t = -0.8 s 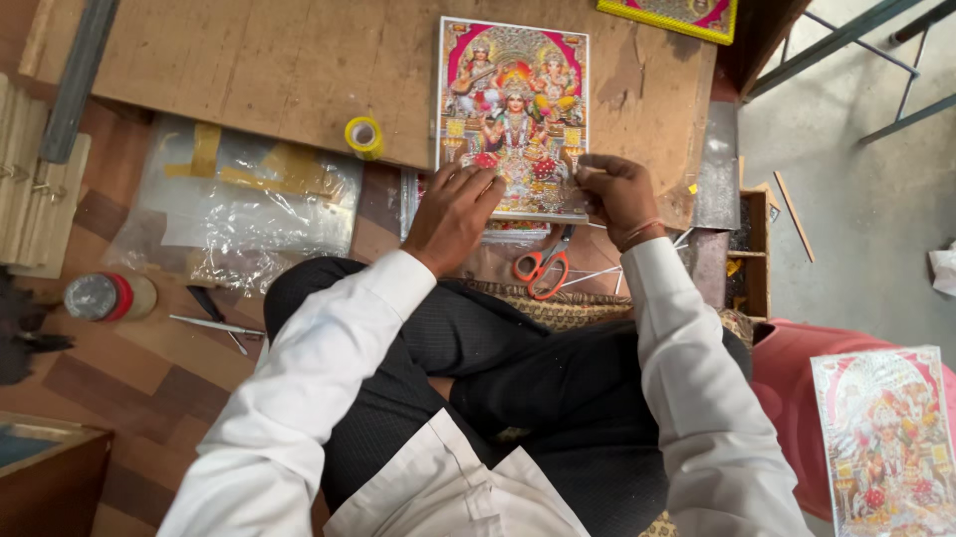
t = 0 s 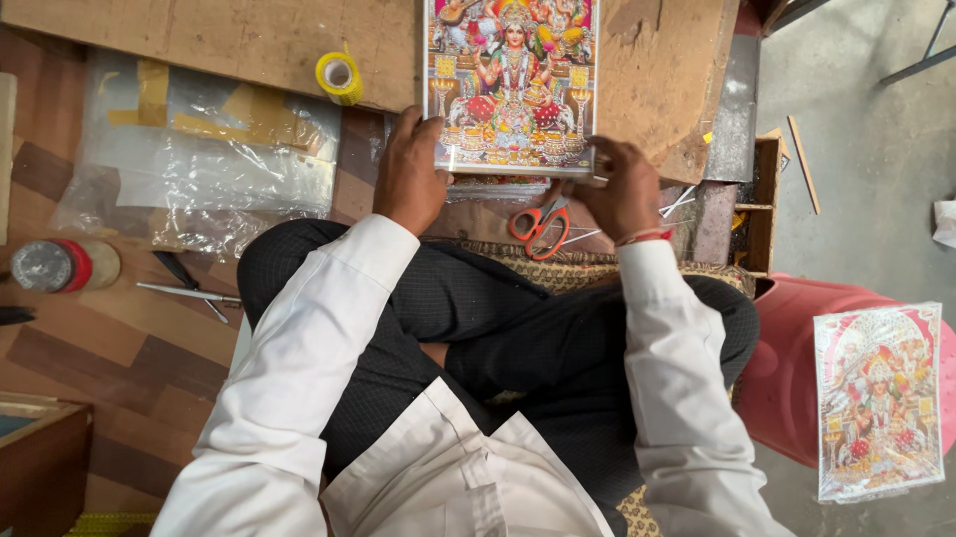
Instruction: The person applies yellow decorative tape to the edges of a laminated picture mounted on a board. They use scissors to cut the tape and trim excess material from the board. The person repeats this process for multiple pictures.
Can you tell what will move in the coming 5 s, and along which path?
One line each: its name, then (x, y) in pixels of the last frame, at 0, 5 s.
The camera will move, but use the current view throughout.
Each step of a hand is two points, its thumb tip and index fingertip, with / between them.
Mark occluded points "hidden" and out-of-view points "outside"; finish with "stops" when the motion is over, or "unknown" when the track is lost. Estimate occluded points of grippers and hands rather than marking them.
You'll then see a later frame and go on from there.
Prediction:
right hand: (565, 192)/(588, 141) (514, 207)/(538, 145)

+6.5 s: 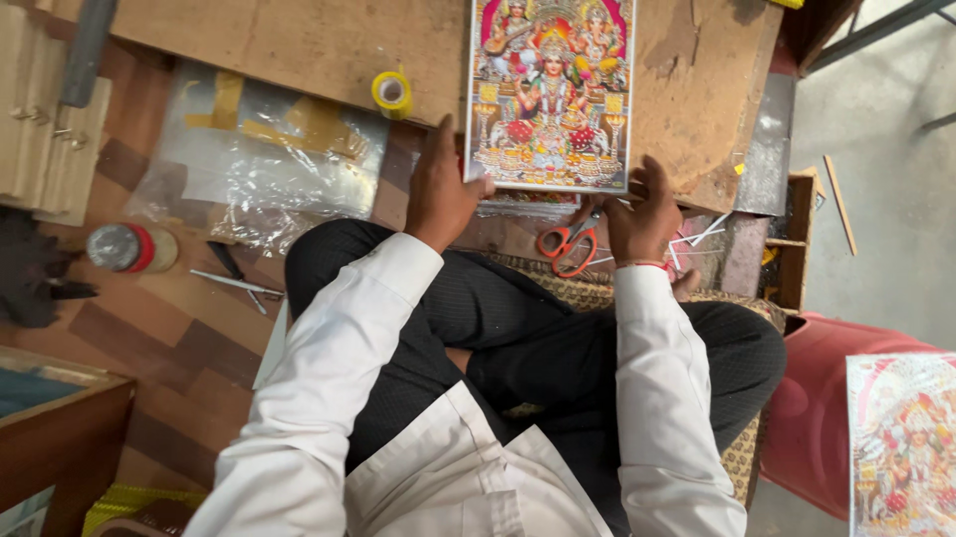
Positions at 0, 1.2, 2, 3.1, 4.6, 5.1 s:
laminated deity picture on board: (550, 87) (549, 106) stops
yellow decorative tape roll: (391, 94) (532, 244) (471, 214) (432, 189) hidden (447, 201)
left hand: (480, 180)/(444, 115) (521, 257)/(525, 234) (487, 232)/(465, 215) (445, 207)/(436, 197) unknown
right hand: (605, 196)/(642, 164) (575, 239)/(564, 222) (595, 214)/(595, 219) (620, 214)/(615, 224) (631, 210)/(627, 220) (628, 209)/(635, 211)

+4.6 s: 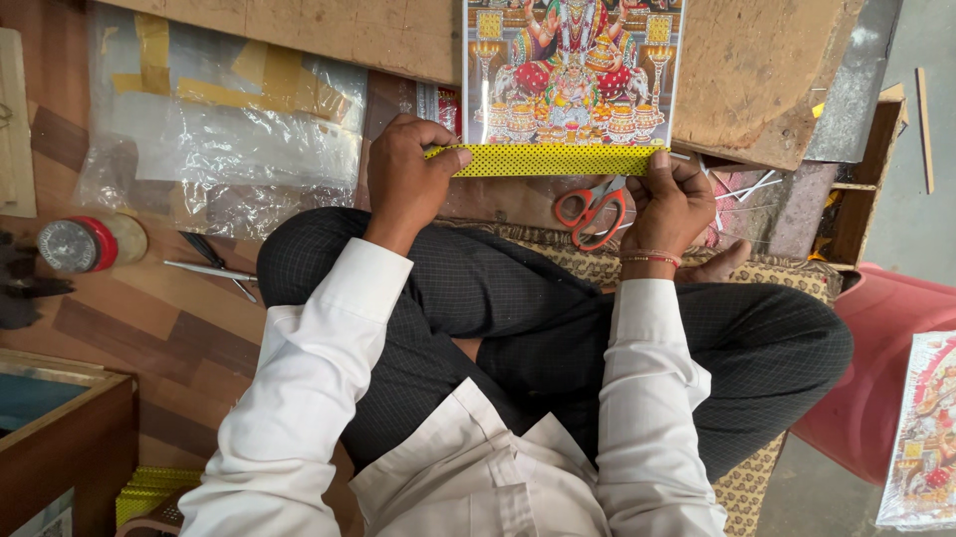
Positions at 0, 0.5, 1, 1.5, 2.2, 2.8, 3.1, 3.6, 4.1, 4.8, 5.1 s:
laminated deity picture on board: (572, 57) (572, 57) (572, 57) (572, 57) (580, 27) (577, 44) (576, 30) (580, 25) (586, 33) stops
yellow decorative tape roll: hidden (444, 169) (449, 159) (448, 157) (454, 150) hidden hidden hidden hidden hidden hidden
orange-handled scissors: (599, 203) (599, 203) (599, 203) (599, 203) (599, 203) (599, 203) (599, 203) (598, 180) (517, 307) (496, 253) (495, 252)
right hand: (666, 151)/(661, 165) (663, 152)/(671, 153) (651, 142)/(665, 133) (522, 190)/(531, 140) (665, 136)/(684, 100) (648, 136)/(662, 97) (672, 129)/(666, 90) (583, 172)/(628, 164) (550, 302)/(512, 300) (500, 254)/(488, 239) (495, 256)/(486, 236)

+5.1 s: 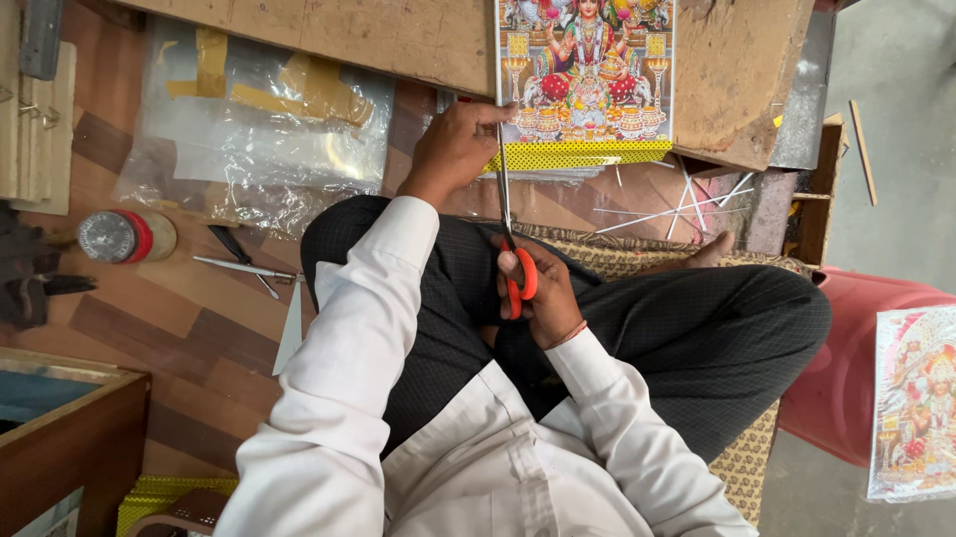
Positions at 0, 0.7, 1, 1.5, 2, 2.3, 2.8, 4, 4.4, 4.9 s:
laminated deity picture on board: (584, 57) (582, 60) (582, 58) (579, 53) (573, 56) (570, 59) (563, 56) (598, 15) outside (607, 47)
orange-handled scissors: (511, 243) (508, 242) (505, 236) (546, 247) (584, 219) stops
left hand: (489, 140)/(514, 112) (483, 139)/(508, 108) (482, 139)/(509, 108) (487, 136)/(506, 102) (450, 46)/outside (581, 148)/(574, 111) (514, 163)/(517, 115) (576, 145)/(563, 87) (584, 104)/(576, 57) (567, 163)/(559, 93)
right hand: (504, 256)/(493, 242) (502, 249)/(487, 241) (498, 245)/(487, 236) (559, 274)/(565, 237) (594, 207)/(593, 201) (609, 151)/(615, 122) (602, 158)/(607, 126) (754, 75)/(768, 89) (608, 201)/(685, 163) (835, 91)/(856, 31)

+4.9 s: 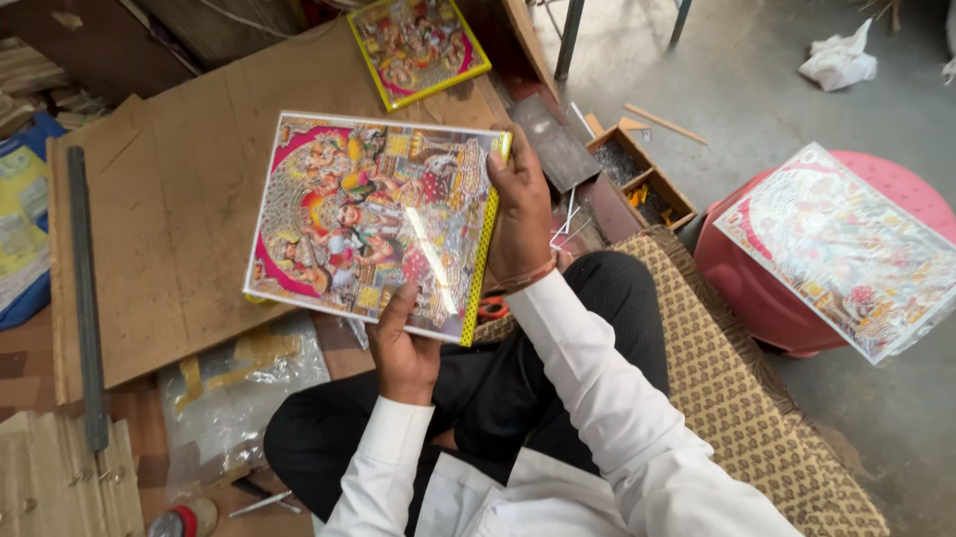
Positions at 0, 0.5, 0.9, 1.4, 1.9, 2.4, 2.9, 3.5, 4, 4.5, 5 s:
laminated deity picture on board: (376, 221) (370, 204) (350, 211) (372, 228) (406, 220) (499, 236) (499, 241) (393, 259) (375, 313) (383, 312) (320, 310)
left hand: (410, 289)/(388, 254) (382, 271)/(392, 242) (382, 274)/(384, 248) (417, 316)/(394, 283) (447, 313)/(448, 280) (403, 253)/(382, 225) (388, 267)/(372, 235) (380, 253)/(337, 230) (285, 292)/(277, 266) (300, 290)/(293, 286) (238, 299)/(231, 304)
right hand: (500, 154)/(500, 117) (450, 260)/(415, 223) (442, 305)/(428, 292) (521, 186)/(513, 178) (514, 264)/(510, 240) (618, 236)/(593, 217) (620, 243)/(602, 226) (428, 354)/(422, 282) (469, 311)/(460, 273) (510, 244)/(486, 264) (463, 223)/(460, 185)

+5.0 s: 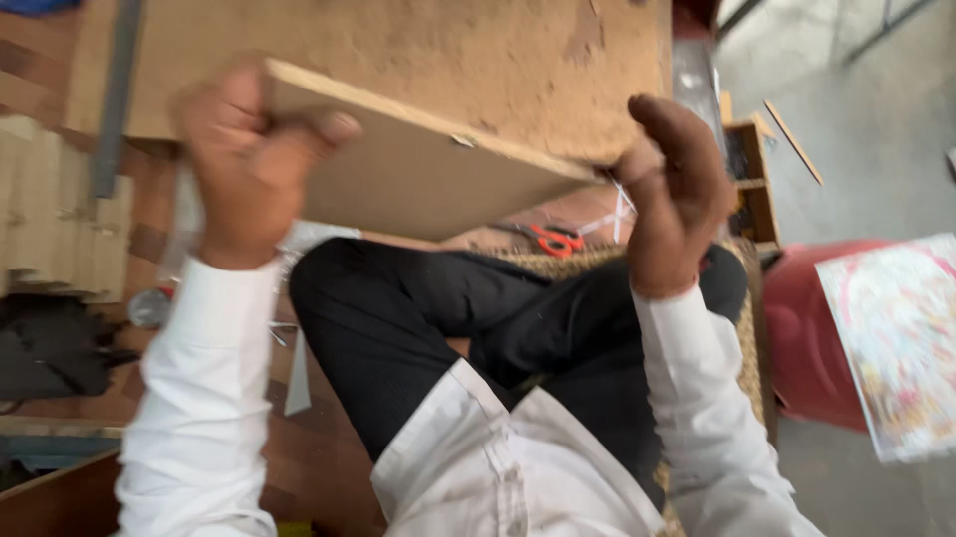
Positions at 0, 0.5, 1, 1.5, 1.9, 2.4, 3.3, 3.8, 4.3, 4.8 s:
laminated deity picture on board: (426, 164) (432, 174) (369, 155) (299, 187) (270, 216) (270, 219) (298, 227) (305, 233) (311, 229) (339, 238)
orange-handled scissors: (541, 236) (534, 231) (530, 229) (543, 241) (551, 277) (531, 288) (525, 286) (529, 291) (528, 288) (518, 282)
left hand: (353, 107)/(340, 110) (381, 114)/(360, 110) (305, 88)/(290, 74) (195, 122)/(172, 101) (165, 157)/(141, 139) (163, 164)/(144, 148) (183, 170)/(166, 161) (196, 180)/(181, 164) (203, 177)/(188, 155) (236, 193)/(224, 165)
right hand: (621, 145)/(635, 101) (519, 156)/(550, 119) (537, 243)/(544, 232) (549, 243)/(535, 222) (573, 355)/(554, 246) (562, 367)/(539, 252) (555, 355)/(535, 262) (562, 357)/(539, 264) (555, 347)/(537, 265) (541, 354)/(521, 259)

